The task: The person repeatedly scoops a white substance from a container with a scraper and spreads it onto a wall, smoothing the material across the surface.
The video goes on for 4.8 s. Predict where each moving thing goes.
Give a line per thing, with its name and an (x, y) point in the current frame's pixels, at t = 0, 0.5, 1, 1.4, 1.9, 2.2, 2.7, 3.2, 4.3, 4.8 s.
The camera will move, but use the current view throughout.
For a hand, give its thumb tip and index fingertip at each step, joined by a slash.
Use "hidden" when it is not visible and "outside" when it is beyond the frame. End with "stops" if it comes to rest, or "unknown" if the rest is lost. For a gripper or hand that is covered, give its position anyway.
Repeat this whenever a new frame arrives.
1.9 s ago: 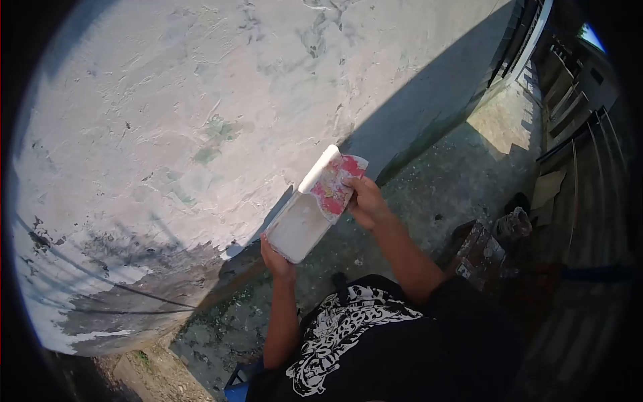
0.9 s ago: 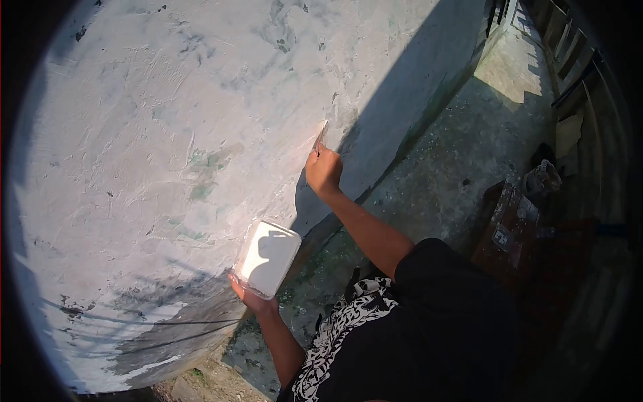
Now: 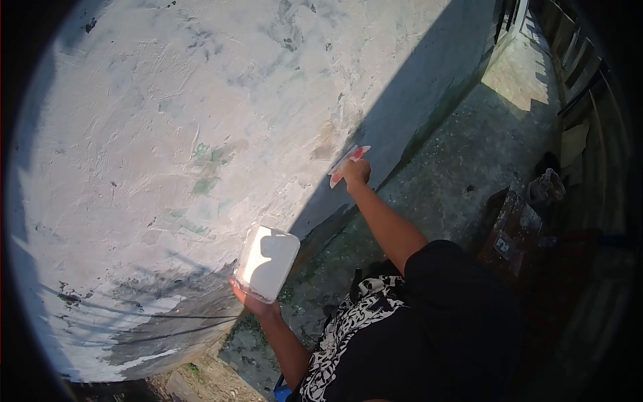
rectangular plastic container of white putty: (267, 263) (276, 257) (278, 248) (279, 249) (281, 252) (280, 256) (280, 247) (280, 238) (250, 272) (229, 296)
red putty-stained scraper: (349, 162) (374, 96) (360, 90) (362, 89) (380, 118) (330, 115) (349, 108) (332, 118) (295, 163) (268, 206)
left hand: (231, 282)/(242, 261) (237, 274)/(251, 255) (239, 269)/(252, 249) (240, 267)/(253, 248) (240, 269)/(253, 249) (241, 273)/(254, 254) unknown
right hand: (345, 160)/(344, 162) (367, 110)/(368, 114) (358, 115)/(363, 106) (353, 110)/(356, 104) (381, 122)/(382, 121) (323, 135)/(326, 138) (342, 119)/(345, 116) (325, 134)/(328, 133) (290, 178)/(295, 174) (269, 220)/(274, 216)

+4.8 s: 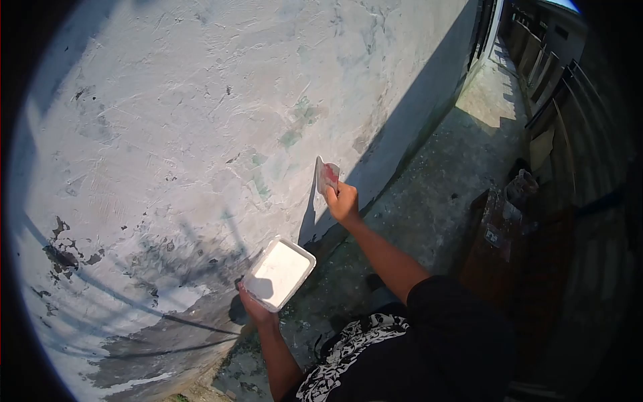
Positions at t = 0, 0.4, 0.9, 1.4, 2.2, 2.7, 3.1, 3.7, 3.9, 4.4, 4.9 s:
rectangular plastic container of white putty: (278, 273) (302, 255) (298, 261) (269, 280) (254, 300) (254, 324) (245, 327) (228, 326) (218, 326) (214, 342) (194, 349)
red putty-stained scraper: (328, 176) (368, 142) (362, 129) (331, 123) (242, 324) (250, 307) (245, 308) (228, 311) (225, 313) (245, 293) (217, 294)
left hand: (238, 285)/(252, 273) (263, 264)/(277, 251) (262, 275)/(273, 260) (232, 299)/(244, 282) (216, 304)/(231, 292) (220, 327)/(232, 317) (215, 335)/(224, 322) (200, 339)/(210, 321) (192, 334)/(201, 321) (186, 342)/(197, 334) (168, 357)/(177, 346)
right hand: (329, 188)/(331, 186) (362, 150)/(363, 150) (358, 140)/(360, 138) (324, 146)/(326, 133) (259, 312)/(252, 311) (253, 311)/(253, 305) (244, 307)/(239, 296) (227, 304)/(223, 301) (225, 315)/(225, 313) (249, 292)/(245, 292) (217, 307)/(218, 298)

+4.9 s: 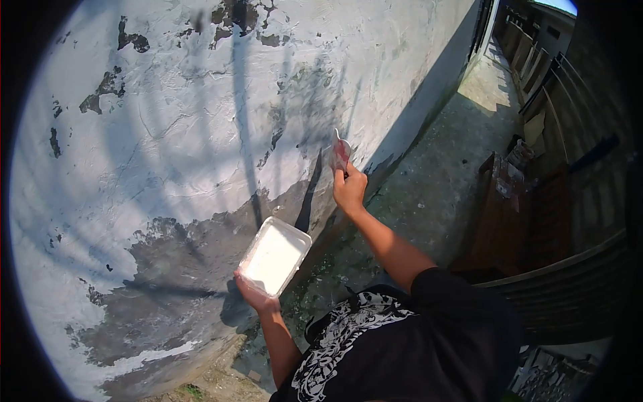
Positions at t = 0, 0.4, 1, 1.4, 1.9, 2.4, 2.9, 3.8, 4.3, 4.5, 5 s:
rectangular plastic container of white putty: (274, 256) (275, 262) (275, 258) (278, 271) (278, 273) (272, 280) (272, 280) (262, 299) (270, 291) (265, 293) (258, 283)
red putty-stained scraper: (341, 153) (308, 151) (309, 179) (300, 187) (315, 174) (297, 171) (291, 198) (288, 175) (326, 139) (271, 188) (273, 171)
left hand: (233, 274)/(246, 259) (235, 277)/(250, 261) (236, 278)/(248, 261) (246, 290)/(255, 271) (244, 289)/(254, 271) (242, 301)/(250, 283) (242, 304)/(250, 285) (234, 327)/(239, 307) (238, 315)/(245, 295) (238, 319)/(245, 298) (227, 306)/(233, 286)
right hand: (338, 168)/(337, 161) (316, 171)/(313, 156) (324, 192)/(322, 181) (308, 204)/(305, 189) (311, 192)/(313, 180) (298, 192)/(298, 174) (300, 209)/(297, 197) (292, 194)/(294, 180) (320, 163)/(325, 146) (284, 207)/(281, 187) (282, 183)/(271, 172)

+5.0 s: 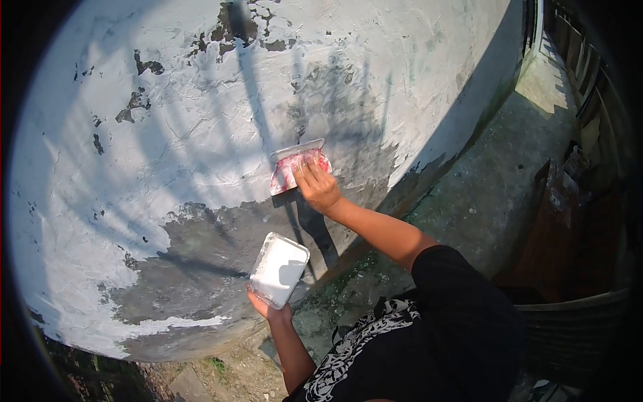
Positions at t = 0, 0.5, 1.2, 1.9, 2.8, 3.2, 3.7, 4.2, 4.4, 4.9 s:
rectangular plastic container of white putty: (279, 269) (291, 266) (313, 256) (322, 251) (325, 246) (324, 243) (317, 244) (321, 259) (321, 261) (320, 224)
red putty-stained scraper: (298, 166) (301, 144) (295, 265) (307, 251) (319, 266) (312, 210) (311, 221) (305, 240) (302, 234) (289, 257)
left hand: (246, 285)/(256, 269) (253, 282)/(266, 265) (273, 268)/(287, 254) (283, 263)/(298, 248) (287, 261)/(296, 250) (284, 266)/(295, 252) (283, 268)/(295, 253) (284, 265)/(296, 252) (283, 265)/(294, 252) (283, 269)/(291, 251)
right hand: (307, 178)/(295, 167) (309, 164)/(301, 146) (324, 247)/(306, 249) (330, 236)/(315, 233) (340, 248)/(323, 249) (330, 211)/(328, 205) (330, 221)/(323, 215) (322, 242)/(331, 239) (317, 234)/(325, 230) (302, 260)/(304, 257)

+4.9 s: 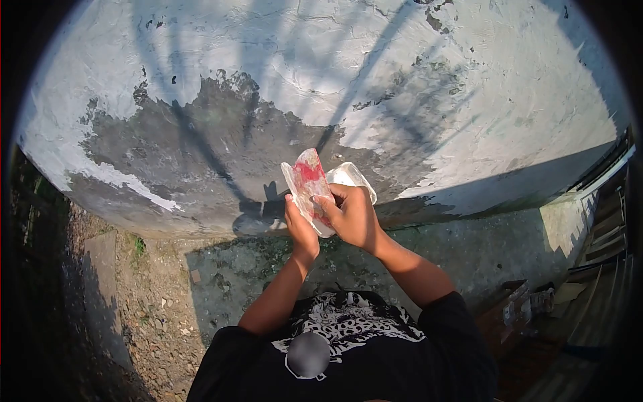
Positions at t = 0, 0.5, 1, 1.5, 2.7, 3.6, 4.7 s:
rectangular plastic container of white putty: (346, 181) (319, 209) (336, 199) (273, 198) (274, 208) hidden hidden
red putty-stained scraper: (308, 189) (327, 178) (395, 131) (351, 139) (385, 126) (368, 112) (392, 96)
left hand: (285, 197)/(300, 186) (280, 194)/(302, 192) (289, 191)/(308, 186) (228, 205)/(249, 191) (232, 213)/(252, 201) unknown
right hand: (320, 199)/(320, 198) (346, 192)/(345, 182) (398, 142)/(392, 131) (356, 160)/(352, 142) (393, 146)/(393, 126) (372, 131)/(369, 112) (400, 117)/(398, 96)

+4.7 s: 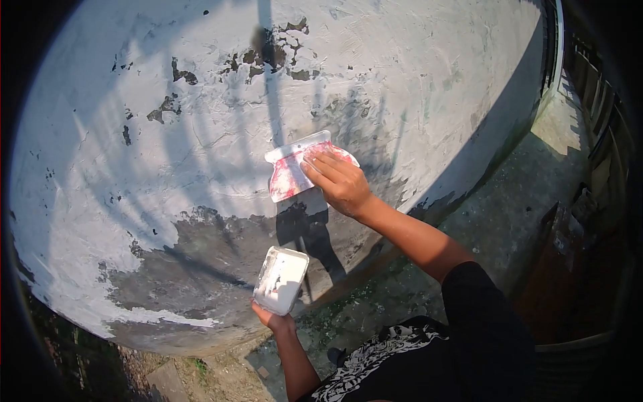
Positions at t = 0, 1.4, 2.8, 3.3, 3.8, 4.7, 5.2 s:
rectangular plastic container of white putty: hidden (288, 272) (275, 278) (304, 259) (320, 258) (327, 244) (351, 235)
red putty-stained scraper: (303, 166) (326, 152) (335, 124) (374, 118) (321, 222) (354, 218) (393, 189)
right hand: (322, 177)/(306, 163) (342, 176)/(335, 158) (339, 156)/(335, 132) (379, 141)/(377, 120) (341, 216)/(335, 209) (358, 220)/(355, 213) (395, 185)/(393, 178)

